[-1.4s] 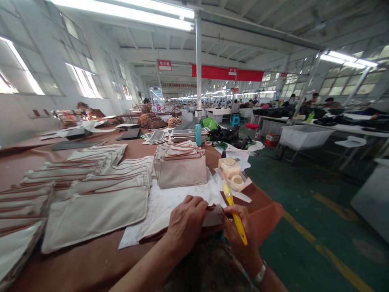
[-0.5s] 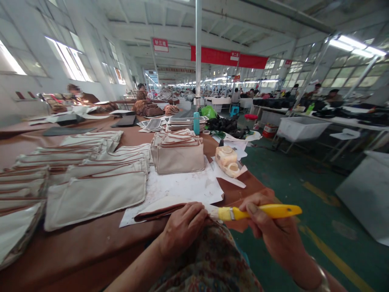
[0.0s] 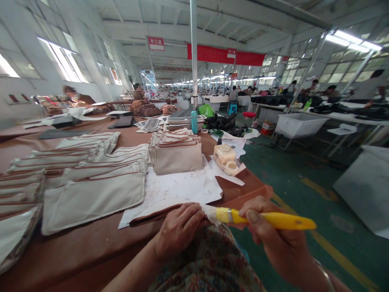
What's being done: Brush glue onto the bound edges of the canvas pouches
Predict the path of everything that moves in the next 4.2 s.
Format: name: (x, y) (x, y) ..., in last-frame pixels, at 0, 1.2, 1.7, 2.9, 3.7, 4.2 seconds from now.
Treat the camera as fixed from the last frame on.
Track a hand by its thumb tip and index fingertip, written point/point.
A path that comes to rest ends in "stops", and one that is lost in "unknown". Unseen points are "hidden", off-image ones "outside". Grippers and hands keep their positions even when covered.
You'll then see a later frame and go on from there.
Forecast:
yellow-handled glue brush: (255, 218) (257, 167) (236, 160) (237, 182) (239, 191) (252, 188)
brown-edged canvas pouch: (170, 213) (183, 182) (174, 202) (181, 221) (182, 229) (180, 229)
left hand: (203, 222)/(204, 215) (188, 159)/(191, 179) (174, 178)/(167, 190) (198, 193)/(200, 194) (200, 204)/(201, 204) (201, 214)/(205, 213)
right hand: (252, 215)/(246, 223) (254, 165)/(254, 167) (231, 159)/(234, 161) (233, 179)/(233, 181) (232, 187)/(232, 192) (250, 180)/(248, 186)

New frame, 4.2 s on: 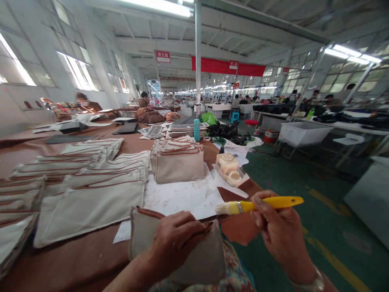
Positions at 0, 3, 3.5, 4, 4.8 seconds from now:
yellow-handled glue brush: (258, 205) (282, 208) (284, 216) (286, 225) (229, 186)
brown-edged canvas pouch: (179, 250) (91, 223) stops
brown-edged canvas pouch: (179, 167) (189, 199) (183, 201) (184, 204) (189, 204)
left hand: (203, 233)/(207, 232) (199, 194)/(196, 194) (193, 196)/(190, 199) (194, 203)/(191, 204) (201, 204)/(200, 203)
right hand: (256, 197)/(254, 203) (282, 199)/(282, 214) unknown

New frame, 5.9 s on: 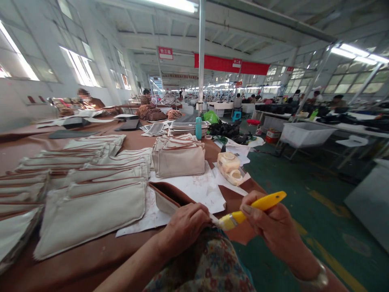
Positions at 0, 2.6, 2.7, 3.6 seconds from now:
yellow-handled glue brush: (249, 211) hidden hidden (255, 203)
brown-edged canvas pouch: (181, 207) (188, 215) (188, 218) (194, 259)
left hand: (207, 222)/(206, 225) (199, 190)/(196, 187) (201, 191)/(198, 188) (216, 226)/(219, 226)

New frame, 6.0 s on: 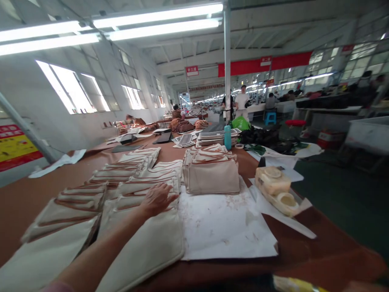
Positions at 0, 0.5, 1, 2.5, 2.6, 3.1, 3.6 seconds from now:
yellow-handled glue brush: hidden hidden (355, 226) (354, 215) (363, 220) (345, 244) (359, 266)
brown-edged canvas pouch: (146, 246) (136, 248) stops
brown-edged canvas pouch: (213, 178) (212, 173) (215, 173) (231, 241) (231, 245) (233, 262) (234, 265)
left hand: (178, 193)/(173, 193) (226, 163)/(223, 158) (227, 163)/(223, 167) (251, 226)/(252, 226) (251, 229)/(252, 230) (254, 251)/(256, 248) (257, 258)/(257, 258)

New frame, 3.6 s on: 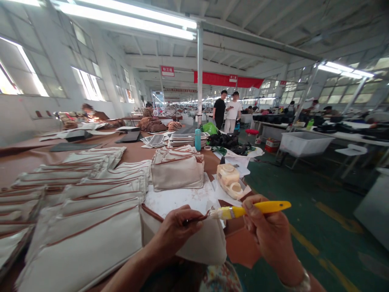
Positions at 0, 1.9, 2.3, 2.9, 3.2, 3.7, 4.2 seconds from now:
yellow-handled glue brush: (249, 209) hidden hidden (257, 213) (250, 209) (241, 212) (272, 208)
brown-edged canvas pouch: (187, 234) (187, 219) (185, 250) (191, 256) (190, 254) (194, 261) (167, 249)
left hand: (203, 224)/(204, 227) (181, 157)/(189, 189) (196, 204)/(190, 209) (208, 216)/(205, 216) (212, 221)/(212, 224) (216, 231)/(217, 236) (222, 252)/(222, 248)

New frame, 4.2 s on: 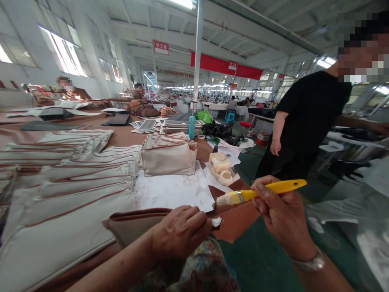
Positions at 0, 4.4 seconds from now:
brown-edged canvas pouch: (155, 229) (92, 197)
left hand: (209, 231)/(209, 228) (181, 159)/(179, 162)

